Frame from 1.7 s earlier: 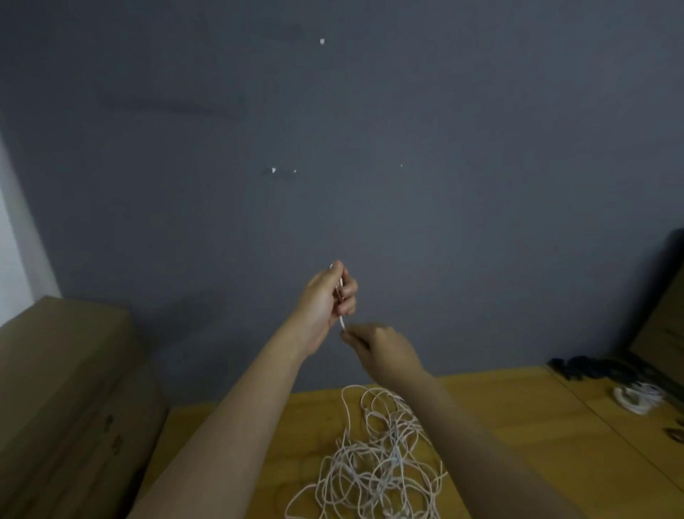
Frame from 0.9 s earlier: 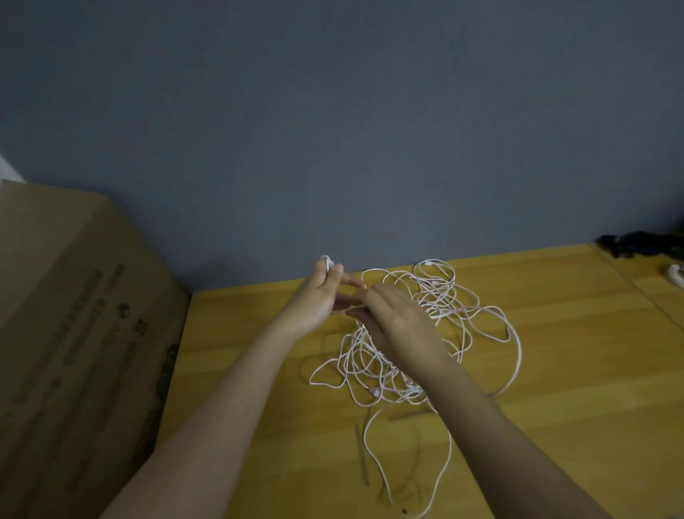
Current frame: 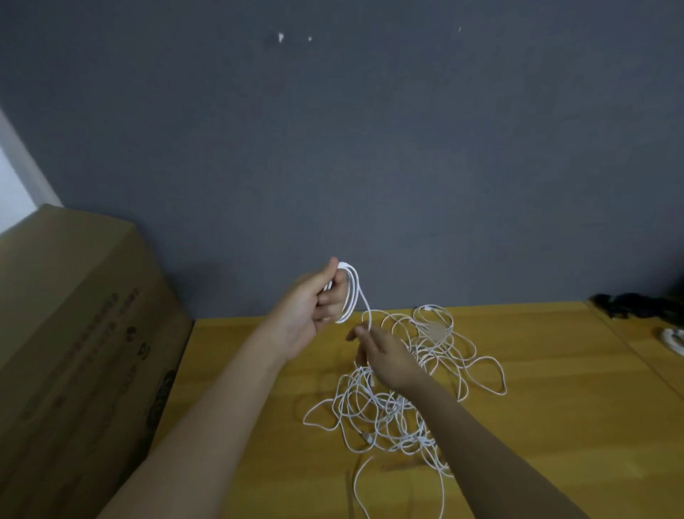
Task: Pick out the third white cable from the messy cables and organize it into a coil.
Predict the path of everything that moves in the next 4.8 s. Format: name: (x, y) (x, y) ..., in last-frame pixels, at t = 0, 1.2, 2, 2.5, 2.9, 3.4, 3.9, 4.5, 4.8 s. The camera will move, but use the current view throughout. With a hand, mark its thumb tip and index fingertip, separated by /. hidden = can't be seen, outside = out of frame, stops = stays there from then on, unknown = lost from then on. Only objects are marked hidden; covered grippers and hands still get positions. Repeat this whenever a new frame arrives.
white cable: (344, 291) (358, 233) outside (408, 32) (386, 119) (347, 220) (353, 284) (325, 324) (332, 363)
tangled pile of white cables: (401, 391) (396, 389) (416, 322) (402, 395) stops
left hand: (338, 258)/(338, 281) (366, 194)/(354, 221) outside outside/(389, 40) (363, 46)/(366, 85) (366, 226)/(356, 243) (345, 250)/(345, 278) (331, 315)/(335, 321) (350, 371)/(340, 370)
right hand: (356, 326)/(348, 342) (408, 285)/(407, 324) outside (521, 9)/(497, 33) (427, 170)/(408, 199) (373, 278)/(370, 288) (393, 312)/(392, 326) (341, 415)/(339, 404) (352, 419)/(358, 422)

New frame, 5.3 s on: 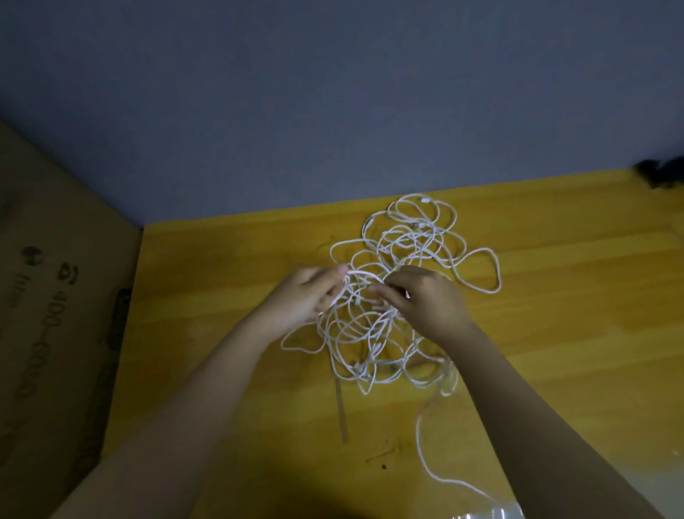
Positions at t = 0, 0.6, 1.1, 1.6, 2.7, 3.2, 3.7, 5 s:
white cable: (344, 285) outside outside outside (340, 225) (346, 46) hidden hidden
tangled pile of white cables: (393, 294) (406, 239) (372, 272) (393, 286) (369, 345) (370, 366) hidden hidden
left hand: (343, 265)/(330, 293) outside unknown
right hand: (369, 288)/(385, 298) outside outside outside/(407, 4) (415, 250)/(435, 272) (475, 98)/(485, 136) unknown

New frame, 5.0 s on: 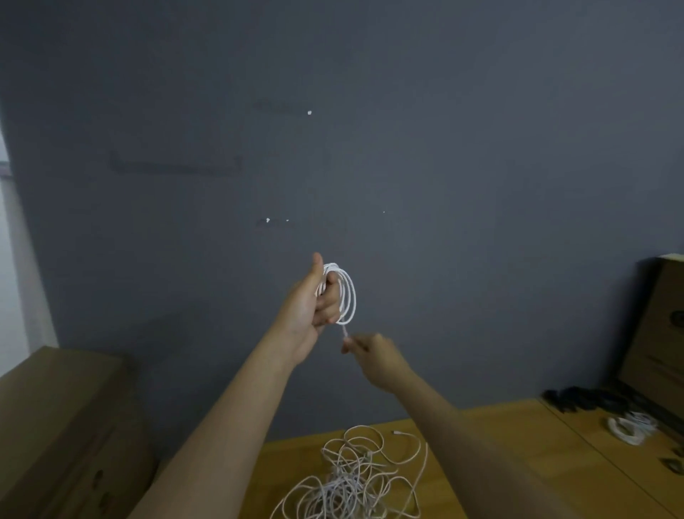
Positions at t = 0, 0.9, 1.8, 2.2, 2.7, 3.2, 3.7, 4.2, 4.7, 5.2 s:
white cable: (338, 293) (319, 364) (329, 403) (259, 421) (297, 470) (317, 472) (318, 392) (326, 393) (313, 391) (343, 435)
tangled pile of white cables: (353, 484) (353, 484) (353, 484) (353, 484) (353, 484) outside (351, 513) outside outside outside
left hand: (317, 254)/(332, 285) (340, 381)/(326, 384) (318, 384)/(324, 401) (239, 403)/(251, 413) (307, 469)/(302, 478) (311, 433)/(307, 467) (314, 360)/(311, 388) (317, 356)/(318, 385) (327, 400)/(319, 403) (334, 398)/(337, 429)
right hand: (344, 339)/(344, 354) (348, 365)/(353, 364) (338, 383)/(326, 413) (321, 499)/(309, 507) (336, 506)/(326, 498) (364, 486)/(365, 498) (387, 340)/(383, 344) (398, 356)/(390, 364) (338, 461)/(327, 459) (361, 497)/(364, 505)

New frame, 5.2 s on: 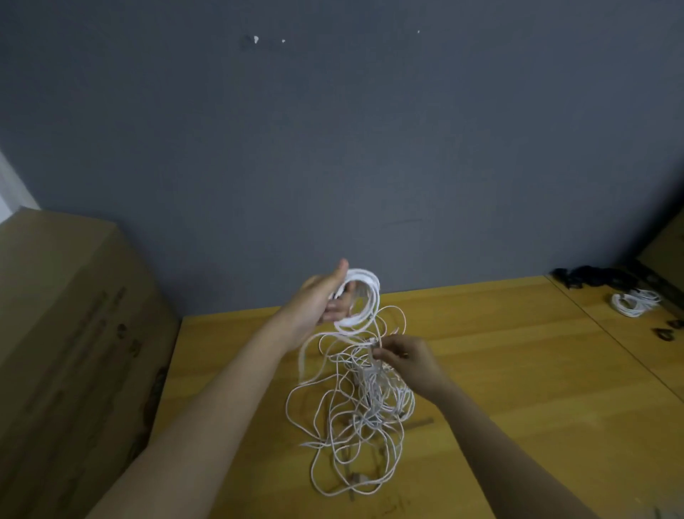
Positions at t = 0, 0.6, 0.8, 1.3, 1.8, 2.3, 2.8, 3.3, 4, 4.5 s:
white cable: (356, 300) (349, 301) (361, 319) (366, 270) (333, 224) (326, 267) (327, 305) (319, 296) (327, 366) (321, 325)
tangled pile of white cables: (360, 401) (360, 401) (360, 401) (360, 396) (370, 369) (355, 410) (355, 410) (355, 410) (355, 410) (354, 400)
left hand: (348, 262)/(351, 293) (367, 310)/(350, 310) (383, 337)/(358, 320) (381, 276)/(369, 276) (343, 212)/(338, 229) (335, 245)/(325, 268) (334, 274)/(318, 298) (319, 281)/(316, 291) (347, 350)/(330, 369) (329, 310)/(322, 327)
right hand: (372, 352)/(374, 358) (367, 353)/(362, 355) (377, 340)/(374, 342) (359, 348)/(359, 354) (396, 276)/(393, 285) (406, 272)/(398, 281) (422, 297)/(410, 309) (336, 352)/(337, 357) (343, 357)/(350, 359) (394, 301)/(382, 309)

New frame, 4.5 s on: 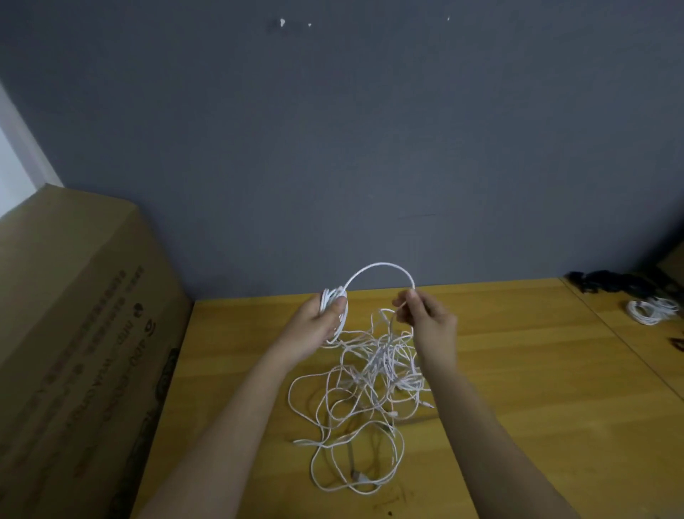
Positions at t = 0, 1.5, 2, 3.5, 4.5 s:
white cable: (335, 314) (346, 307) (308, 265) (349, 301) (357, 327)
tangled pile of white cables: (369, 387) (356, 406) stops
left hand: (344, 298)/(336, 315) (346, 276)/(334, 305) (321, 257)/(323, 272) (350, 279)/(339, 304) (359, 297)/(366, 340)
right hand: (409, 294)/(396, 300) (403, 263)/(401, 264) (345, 353)/(344, 351) (360, 333)/(354, 324) (367, 316)/(368, 313)

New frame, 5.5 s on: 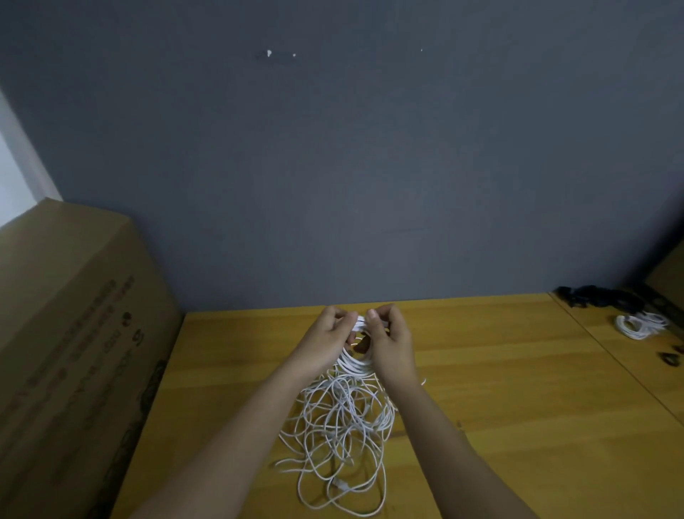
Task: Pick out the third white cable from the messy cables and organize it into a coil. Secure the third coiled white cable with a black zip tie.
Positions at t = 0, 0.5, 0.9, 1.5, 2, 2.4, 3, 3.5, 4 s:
white cable: (358, 345) (393, 332) (577, 343) outside outside outside outside outside outside
black cable tie: (679, 349) (679, 349) (679, 349) (679, 349) (679, 349) (679, 349) (679, 349) outside outside
left hand: (355, 310)/(353, 322) (394, 295)/(390, 309) (583, 307)/(582, 322) (665, 339)/(678, 346) outside outside outside outside/(681, 342) outside
right hand: (371, 311)/(367, 320) (401, 317)/(394, 302) (593, 328)/(582, 326) outside outside outside outside outside outside

